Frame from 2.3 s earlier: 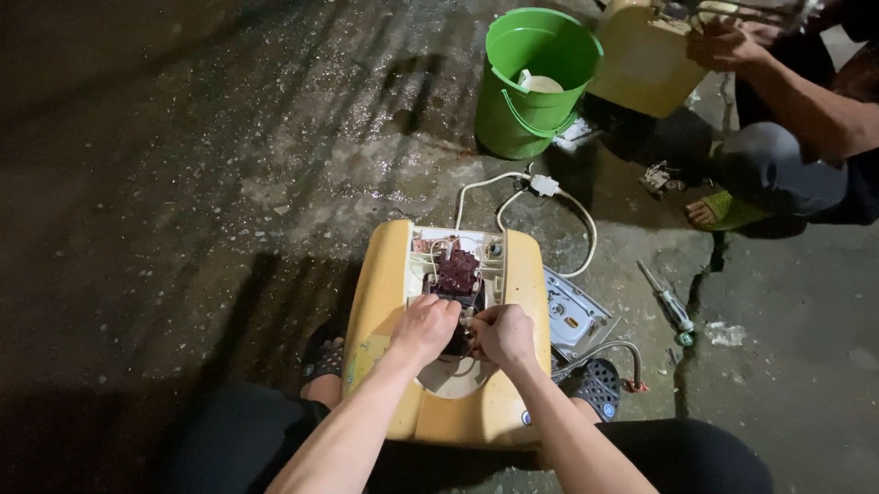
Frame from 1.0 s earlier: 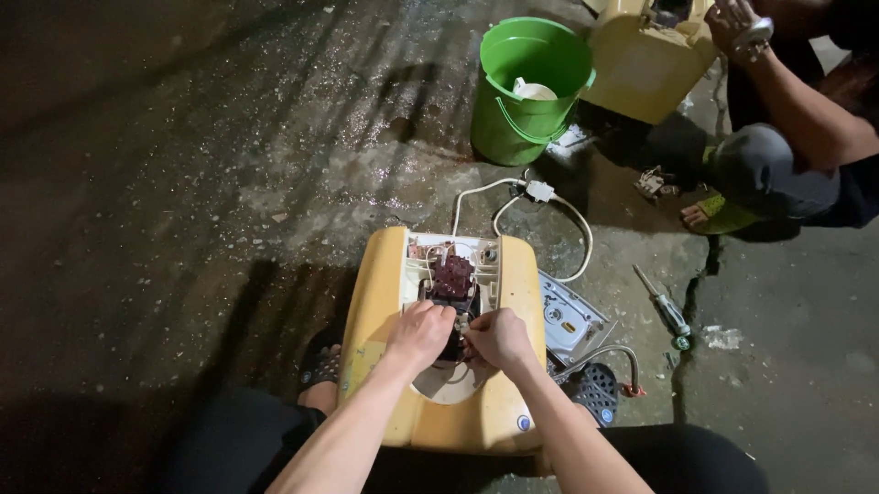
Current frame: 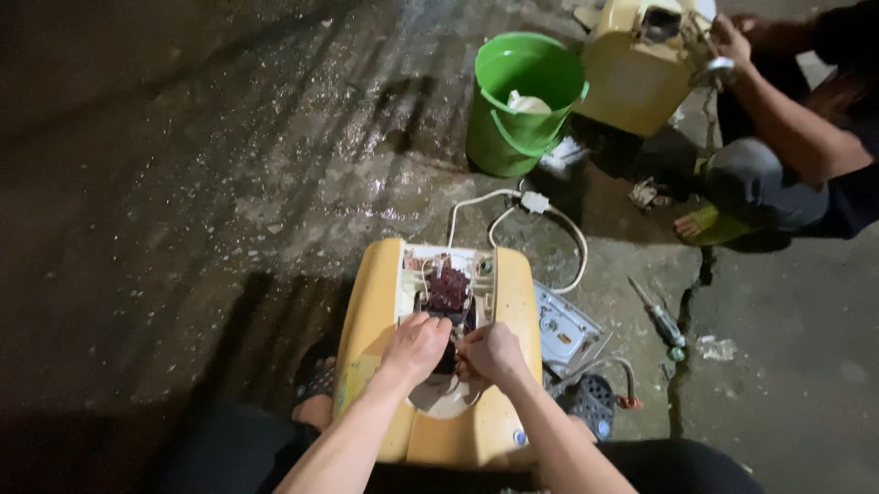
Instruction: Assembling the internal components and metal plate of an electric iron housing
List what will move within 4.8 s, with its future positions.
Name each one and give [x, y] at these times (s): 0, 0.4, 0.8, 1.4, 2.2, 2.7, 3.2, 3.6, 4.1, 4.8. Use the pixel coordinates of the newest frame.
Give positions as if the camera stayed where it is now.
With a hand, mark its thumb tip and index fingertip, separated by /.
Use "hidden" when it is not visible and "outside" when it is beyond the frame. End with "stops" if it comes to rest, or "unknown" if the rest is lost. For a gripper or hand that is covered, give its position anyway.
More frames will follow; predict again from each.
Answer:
right hand: [451, 353]/[455, 350] [463, 345]/[461, 348] [451, 355]/[450, 355] [451, 352]/[452, 352] [457, 344]/[460, 362] [460, 341]/[465, 353] [466, 341]/[457, 345] [466, 340]/[464, 348] [459, 351]/[456, 358] [454, 353]/[456, 352]

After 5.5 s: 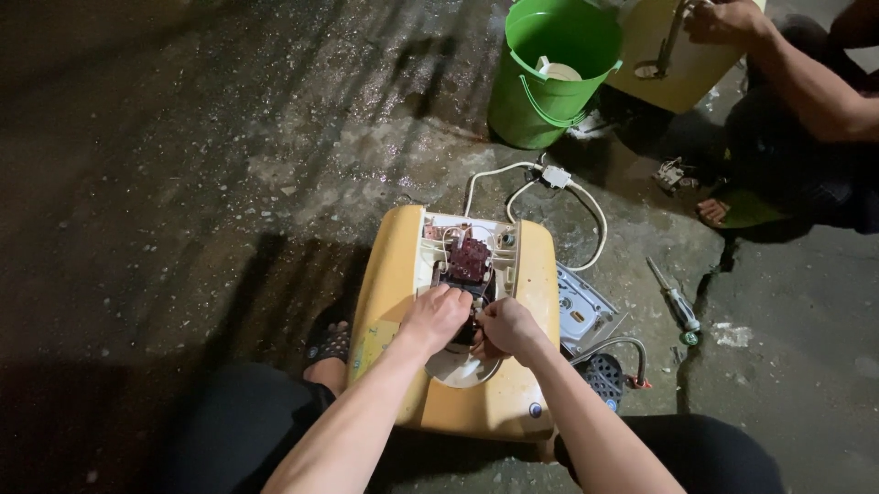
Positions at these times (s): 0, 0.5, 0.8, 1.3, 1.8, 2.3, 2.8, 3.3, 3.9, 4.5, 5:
right hand: [472, 331]/[470, 329] [477, 317]/[484, 325] [477, 320]/[481, 331] [472, 325]/[469, 333] [469, 325]/[469, 338] [465, 325]/[467, 338] [464, 324]/[471, 333] [487, 319]/[487, 328] [474, 323]/[477, 328] stops

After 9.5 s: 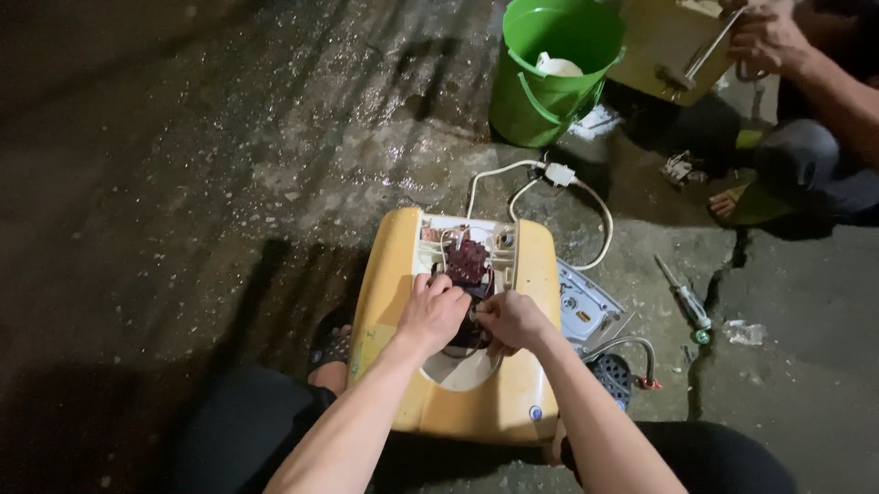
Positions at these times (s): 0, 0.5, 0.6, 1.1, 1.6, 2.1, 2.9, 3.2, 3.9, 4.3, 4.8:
right hand: [478, 321]/[484, 327] [494, 325]/[500, 328] [502, 318]/[506, 319] [477, 332]/[479, 334] [485, 304]/[484, 312] [487, 304]/[487, 313] [474, 321]/[477, 330] [477, 317]/[477, 326] [477, 327]/[479, 338] [477, 320]/[487, 326] [477, 318]/[479, 323]

